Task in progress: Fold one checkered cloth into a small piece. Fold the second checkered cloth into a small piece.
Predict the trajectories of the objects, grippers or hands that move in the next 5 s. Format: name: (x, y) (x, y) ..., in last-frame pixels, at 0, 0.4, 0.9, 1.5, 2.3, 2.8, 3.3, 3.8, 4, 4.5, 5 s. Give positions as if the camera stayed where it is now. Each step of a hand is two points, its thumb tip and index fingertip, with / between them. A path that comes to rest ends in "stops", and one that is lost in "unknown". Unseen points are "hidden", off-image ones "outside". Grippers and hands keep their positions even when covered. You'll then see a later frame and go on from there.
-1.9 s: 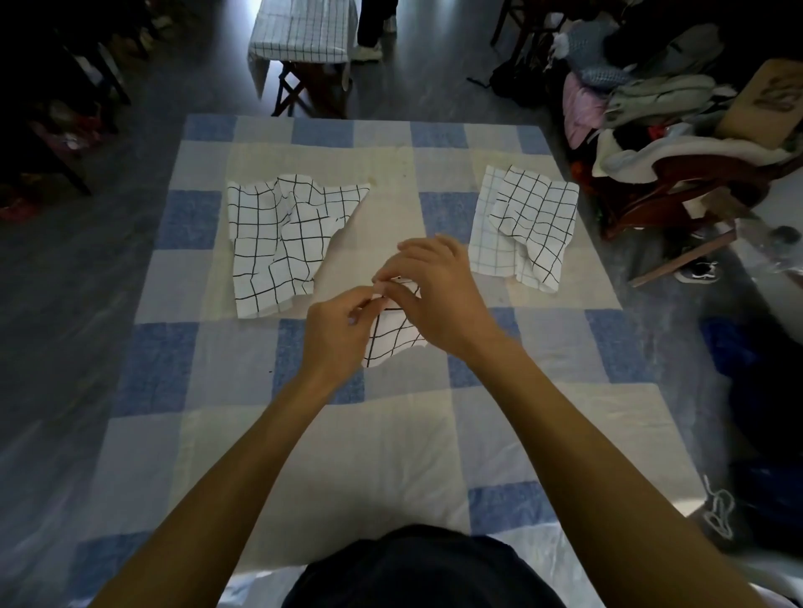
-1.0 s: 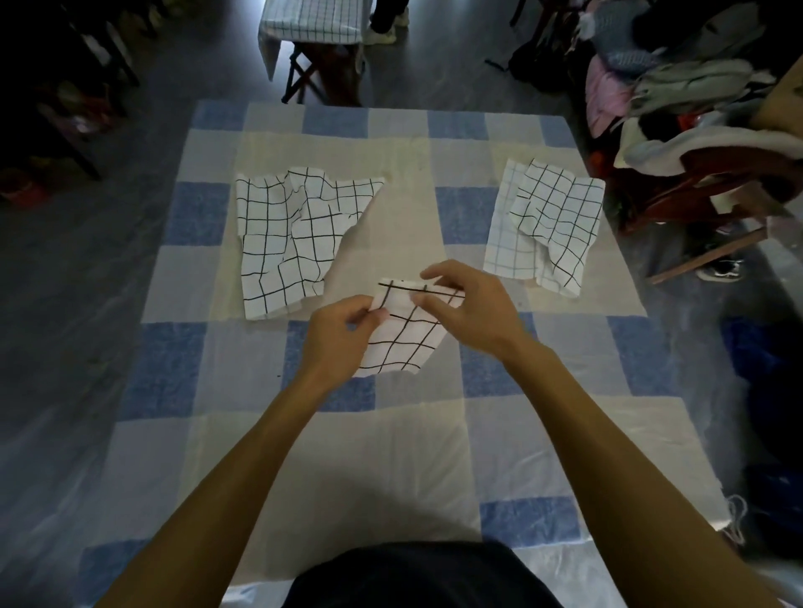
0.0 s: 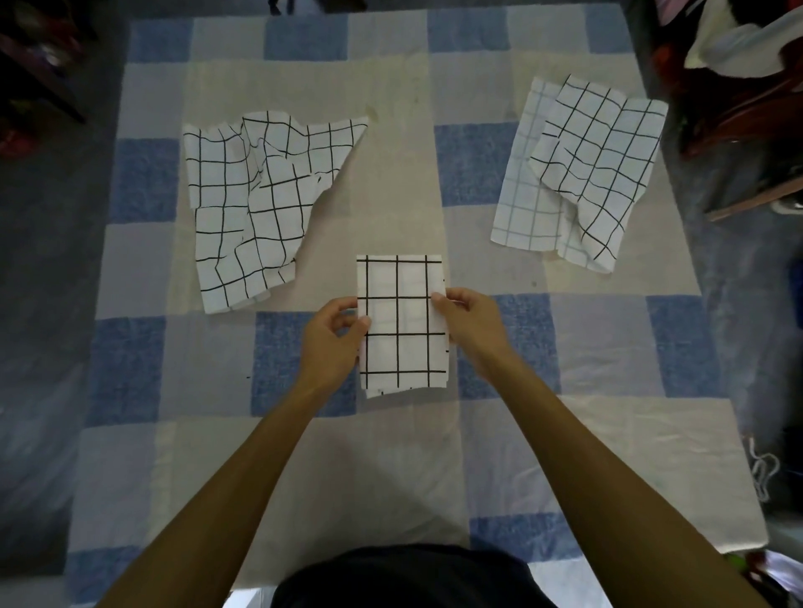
white checkered cloth: (401, 325) (402, 305) stops
white checkered cloth: (257, 203) (257, 203) (257, 203) (265, 193) (267, 216) (253, 201) (331, 215) (328, 305) (346, 319) (348, 369) (381, 386)
left hand: (366, 315)/(361, 300) (369, 302)/(356, 281) (344, 298)/(336, 276) (243, 285)/(241, 269) (144, 189)/(146, 187) (32, 214)/(60, 220) (292, 288)/(219, 149) (302, 472)/(299, 384) (270, 429)/(240, 386) (20, 515)/(27, 463) outside
right hand: (436, 293)/(431, 295) (431, 292)/(443, 274) (400, 298)/(401, 282) (290, 297)/(293, 270) (240, 210)/(254, 152) (352, 187)/(362, 174) (296, 210)/(313, 190) (451, 306)/(445, 271) (466, 304)/(451, 279) (589, 308)/(583, 283) outside

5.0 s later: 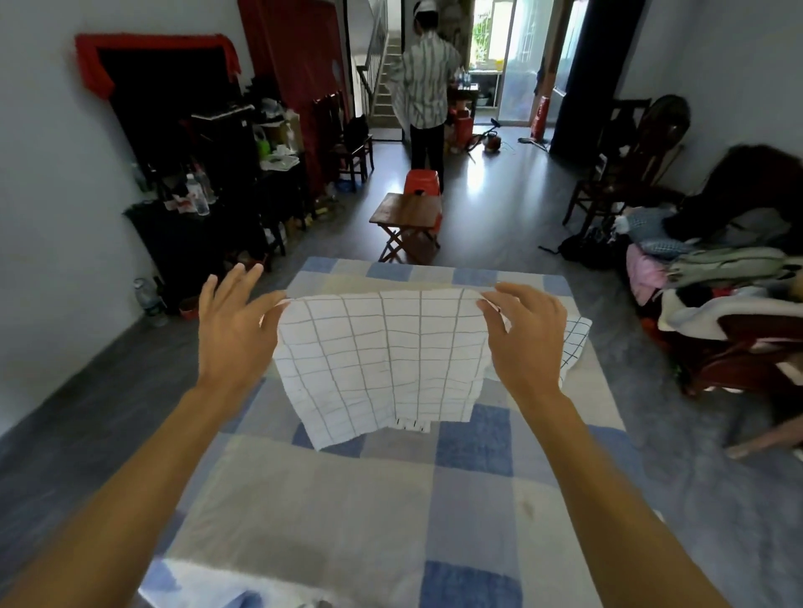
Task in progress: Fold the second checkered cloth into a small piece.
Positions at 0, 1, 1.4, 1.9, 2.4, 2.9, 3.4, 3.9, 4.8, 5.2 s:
white checkered cloth: (383, 357) (356, 467) (429, 439) (453, 447) (444, 477) (440, 503) (439, 506) (439, 515) (442, 500) (443, 501)
left hand: (276, 300)/(278, 293) (239, 329)/(243, 319) (360, 308)/(356, 308) (399, 346)/(396, 346) (367, 436)/(371, 427) (339, 522)/(347, 519) (382, 464)/(388, 452) (479, 457)/(481, 450) (489, 448)/(489, 447) (490, 442)/(488, 448)
right hand: (484, 300)/(485, 294) (526, 370)/(538, 368) (527, 340)/(536, 341) (533, 376)/(540, 382) (532, 475)/(533, 467) (536, 584)/(529, 564) (533, 504)/(530, 494) (524, 454)/(527, 464) (535, 442)/(537, 461) (532, 443)/(537, 456)

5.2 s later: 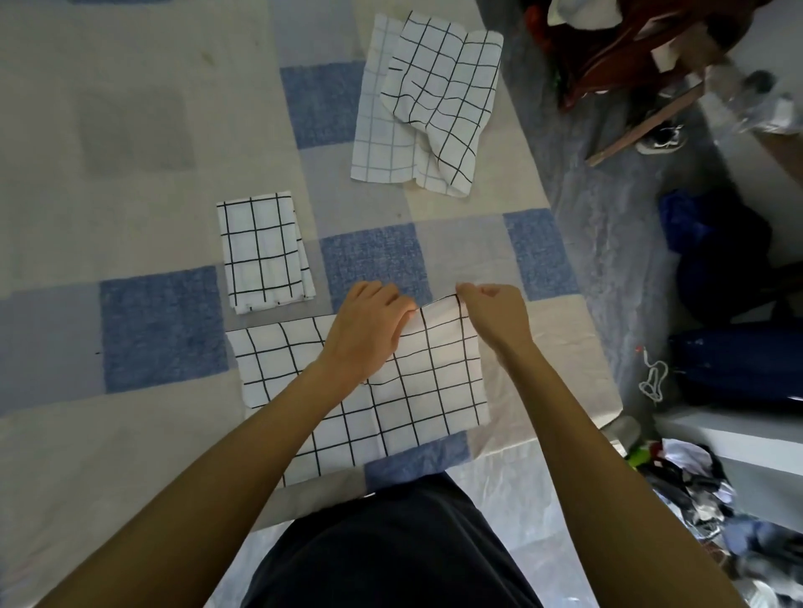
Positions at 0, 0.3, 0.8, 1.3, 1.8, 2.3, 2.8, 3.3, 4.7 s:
white checkered cloth: (364, 389) (369, 384) (371, 384) (383, 365) (388, 354) (388, 354) (388, 354) (388, 354) (386, 343)
left hand: (408, 309)/(405, 312) (404, 303)/(403, 307) (398, 303)/(402, 304) (366, 294)/(364, 300) (347, 339)/(334, 305) (325, 350)/(328, 304) (350, 329)/(329, 294) (342, 336)/(321, 304) (353, 275)/(357, 280)
right hand: (462, 287)/(474, 308) (478, 278)/(484, 310) (436, 299)/(443, 294) (459, 260)/(462, 267) (383, 306)/(387, 277) (356, 328)/(362, 292) (427, 294)/(440, 261) (355, 321)/(355, 287) (385, 272)/(382, 270)

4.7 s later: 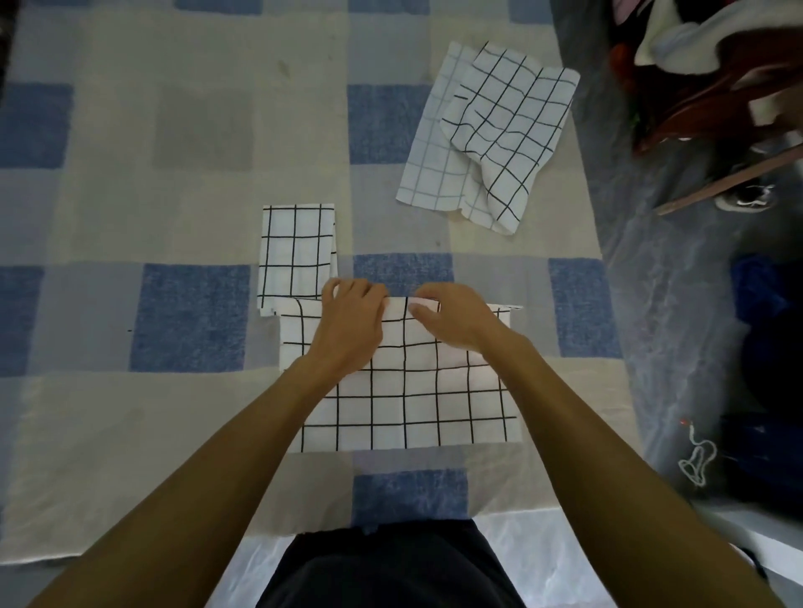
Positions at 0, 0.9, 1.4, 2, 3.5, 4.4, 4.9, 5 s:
white checkered cloth: (399, 374) (224, 317) (155, 428) (147, 404) (168, 413) (159, 350) (124, 414) (102, 382)
left hand: (377, 299)/(381, 304) (188, 267)/(210, 260) (102, 308)/(128, 285) (41, 349)/(56, 343) (97, 352)/(118, 332) (50, 343)/(72, 333) outside outside
right hand: (410, 301)/(408, 298) (200, 207)/(212, 231) (125, 290)/(129, 254) (201, 265)/(216, 264) (97, 308)/(129, 306) (186, 214)/(186, 205) (122, 288)/(126, 292) (160, 272)/(156, 277)

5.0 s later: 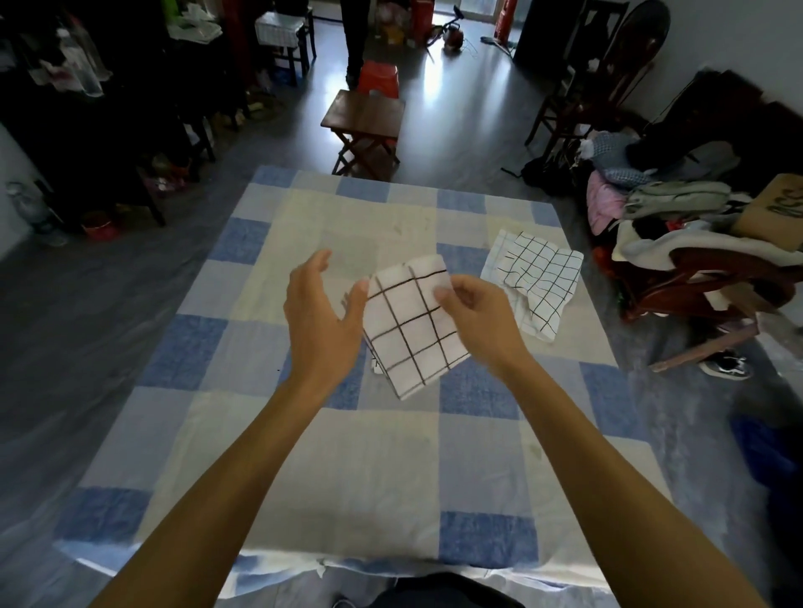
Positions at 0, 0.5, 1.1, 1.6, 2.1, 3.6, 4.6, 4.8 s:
white checkered cloth: (413, 326) (406, 318) (416, 310) (414, 317) (429, 331) (440, 332) (446, 321) (448, 318)
left hand: (361, 280)/(330, 250) (374, 287)/(371, 284) (371, 281)/(377, 279) (372, 282)/(387, 277) (410, 305)/(409, 303) (417, 290)/(420, 283) (412, 287)/(415, 275) (415, 286)/(417, 270)
right hand: (438, 287)/(428, 291) (434, 296)/(428, 284) (434, 284)/(435, 276) (433, 287)/(422, 293) (420, 296)/(419, 299) (437, 293)/(434, 289) (463, 276)/(456, 268) (464, 271)/(459, 264)

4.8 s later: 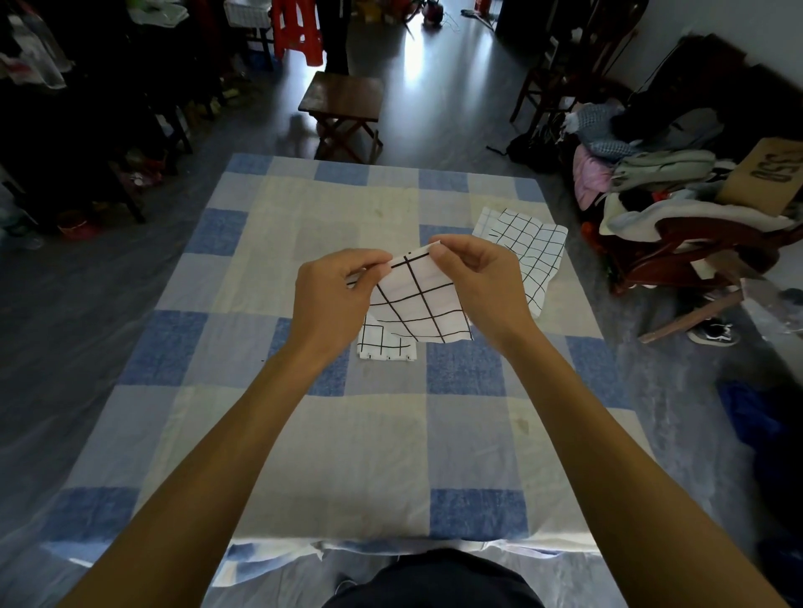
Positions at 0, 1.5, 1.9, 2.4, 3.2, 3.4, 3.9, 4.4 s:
white checkered cloth: (422, 296) (407, 350) (404, 360) (400, 352) (438, 322) (395, 372) (382, 391) (365, 332)
left hand: (385, 265)/(387, 248) (382, 287)/(387, 287) (386, 296)/(388, 296) (377, 334)/(358, 367) (332, 385)/(317, 409) (356, 375)/(347, 364) (361, 373)/(364, 374) (328, 308)/(334, 317)
right hand: (435, 247)/(430, 240) (411, 274)/(408, 267) (395, 268)/(390, 273) (397, 261)/(392, 266) (441, 280)/(438, 290) (399, 332)/(396, 342) (381, 347)/(378, 348) (399, 310)/(400, 321)

